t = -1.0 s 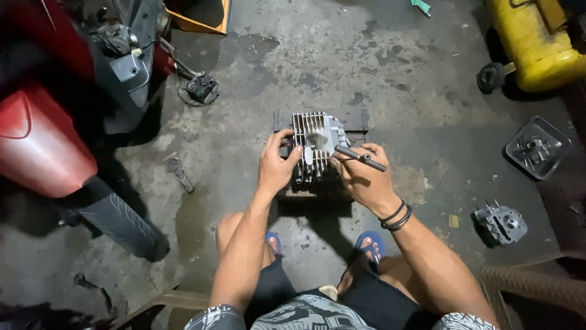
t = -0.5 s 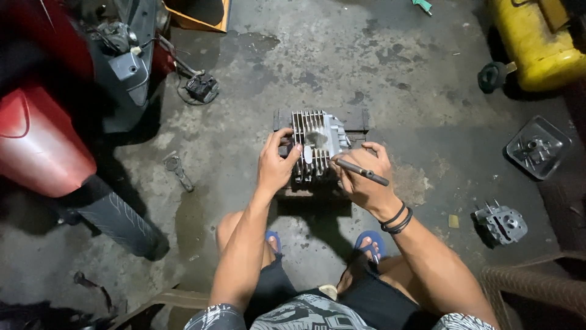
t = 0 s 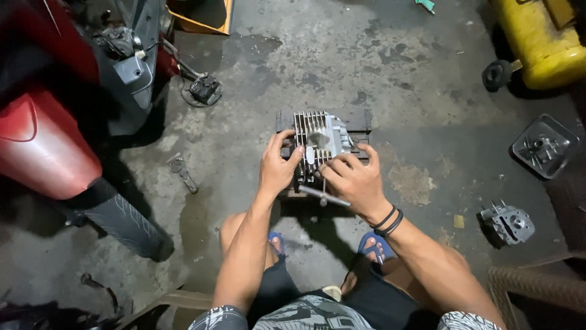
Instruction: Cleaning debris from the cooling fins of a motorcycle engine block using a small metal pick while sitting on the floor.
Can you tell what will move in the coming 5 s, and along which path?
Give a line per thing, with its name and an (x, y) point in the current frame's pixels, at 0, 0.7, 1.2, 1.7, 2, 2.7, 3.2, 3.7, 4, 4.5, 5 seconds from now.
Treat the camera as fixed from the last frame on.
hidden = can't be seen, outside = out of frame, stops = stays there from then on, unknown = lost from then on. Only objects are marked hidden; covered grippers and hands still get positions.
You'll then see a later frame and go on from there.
dark metal T-handle tool: (324, 196) (339, 185) (340, 190) (342, 188) (345, 187) (349, 181) (351, 187) (353, 185) (353, 180) (350, 177) (346, 184)

